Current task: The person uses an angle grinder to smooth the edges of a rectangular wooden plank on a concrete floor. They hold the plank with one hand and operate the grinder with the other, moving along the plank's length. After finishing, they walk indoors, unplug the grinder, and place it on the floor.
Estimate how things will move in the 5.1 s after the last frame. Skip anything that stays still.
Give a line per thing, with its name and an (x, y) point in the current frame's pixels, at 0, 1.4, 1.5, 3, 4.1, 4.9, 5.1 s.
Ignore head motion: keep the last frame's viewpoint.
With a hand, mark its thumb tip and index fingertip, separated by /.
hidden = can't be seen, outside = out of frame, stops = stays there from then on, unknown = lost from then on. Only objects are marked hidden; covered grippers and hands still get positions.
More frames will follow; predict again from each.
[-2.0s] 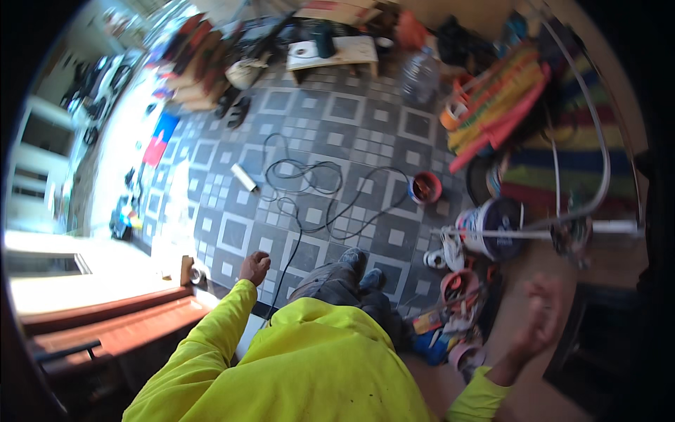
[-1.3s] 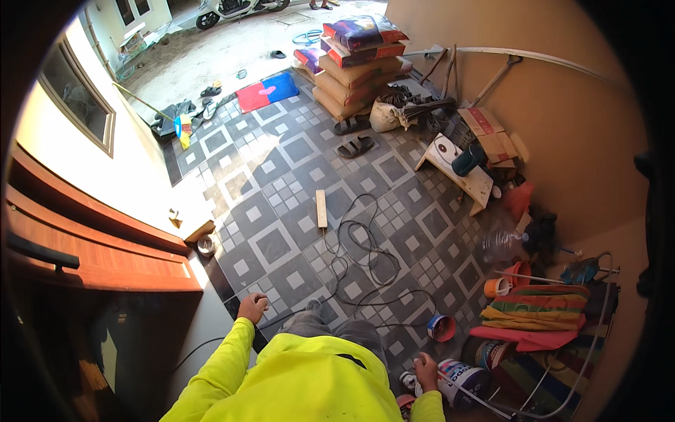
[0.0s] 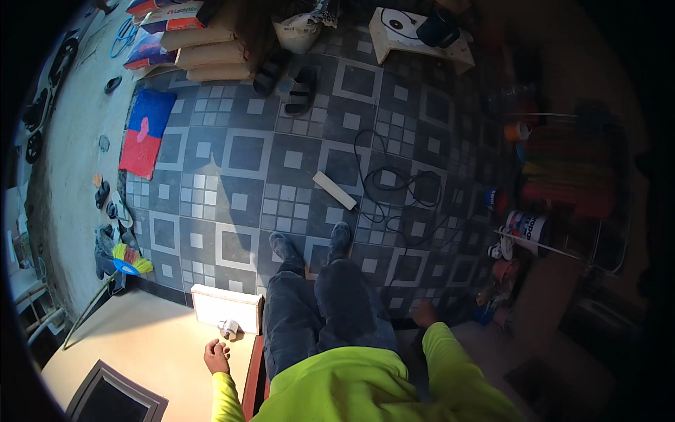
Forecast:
cream power strip with long black extension cord: (335, 191) (235, 180) (193, 141) (423, 85) (409, 37) (344, 14) (358, 5)
left hand: (218, 345)/(218, 339) (239, 169)/(237, 170) (198, 103)/(200, 105) (462, 61)/(450, 65) (459, 66)/(459, 54) outside outside
right hand: (409, 309)/(416, 302) (434, 371)/(437, 378) (434, 390)/(435, 398) outside (431, 402)/(431, 408) (429, 408)/(432, 415) (436, 411)/(439, 415)

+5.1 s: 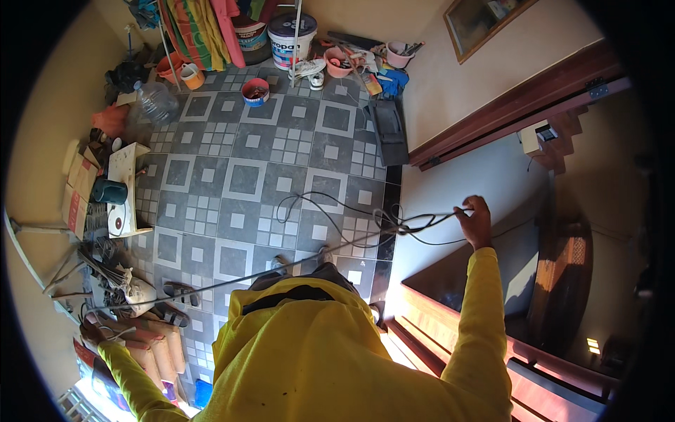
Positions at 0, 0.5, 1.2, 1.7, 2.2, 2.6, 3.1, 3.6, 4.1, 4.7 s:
cream power strip with long black extension cord: (112, 326) (164, 268) (263, 227) (175, 258) (166, 280) (218, 274) (141, 268) (165, 259) (264, 252) (154, 252)
left hand: (81, 317)/(81, 317) (102, 283)/(99, 276) (262, 235)/(251, 192) (132, 243)/(129, 245) (129, 254)/(136, 251) (210, 266)/(207, 263) unknown
right hand: (457, 207)/(466, 202) (400, 178)/(375, 175) (289, 199)/(308, 132) (527, 200)/(530, 196) (544, 225)/(548, 219) (244, 270)/(222, 211) (271, 249)/(279, 247) (272, 282)/(270, 276) (394, 239)/(402, 237) (359, 254)/(355, 243)

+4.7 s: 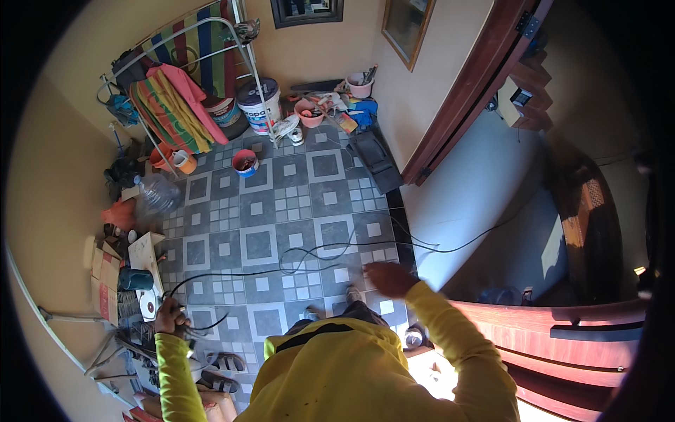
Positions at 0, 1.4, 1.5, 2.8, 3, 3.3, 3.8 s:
cream power strip with long black extension cord: (186, 319) (267, 280) (277, 276) (429, 190) (439, 190) (427, 173) (476, 157)
left hand: (168, 297)/(171, 306) (234, 282)/(236, 283) (263, 287)/(262, 286) (389, 184)/(386, 190) (399, 179)/(389, 183) (354, 168)/(348, 171) (442, 143)/(438, 147)
right hand: (369, 281)/(363, 272) (294, 313)/(291, 308) (290, 309)/(290, 301) (408, 200)/(408, 197) (487, 190)/(492, 196) (558, 210)/(562, 218) (539, 194)/(537, 191)

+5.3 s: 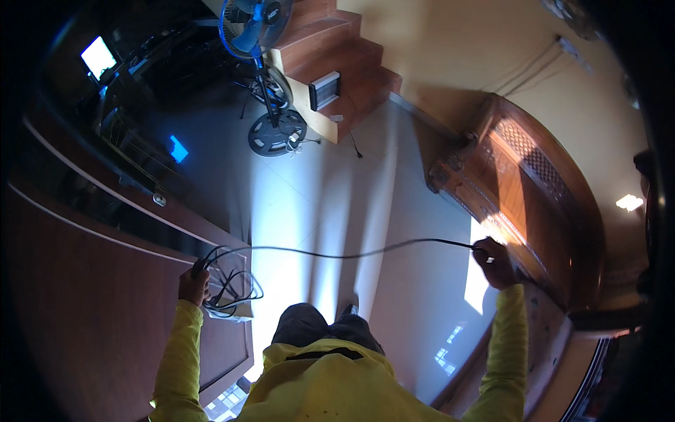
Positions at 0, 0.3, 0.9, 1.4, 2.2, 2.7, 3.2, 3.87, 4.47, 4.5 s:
cream power strip with long black extension cord: (231, 295) (281, 210) (282, 138) (284, 113) (301, 115) (302, 131) (315, 141) (315, 141) hidden hidden
left hand: (208, 272)/(206, 276) (263, 208)/(267, 206) (274, 147)/(270, 146) (263, 127)/(257, 127) (294, 107)/(288, 106) (324, 155)/(322, 149) (294, 173)/(291, 172) (321, 135)/(321, 136) (360, 220)/(357, 217) (362, 226)/(360, 223)
right hand: (473, 255)/(473, 251) (340, 210)/(333, 206) (434, 132)/(437, 133) (431, 146)/(434, 149) (432, 158)/(433, 161) (391, 187)/(393, 188) (364, 200)/(363, 204) (272, 233)/(271, 237) (250, 323)/(252, 322) (252, 330)/(254, 329)

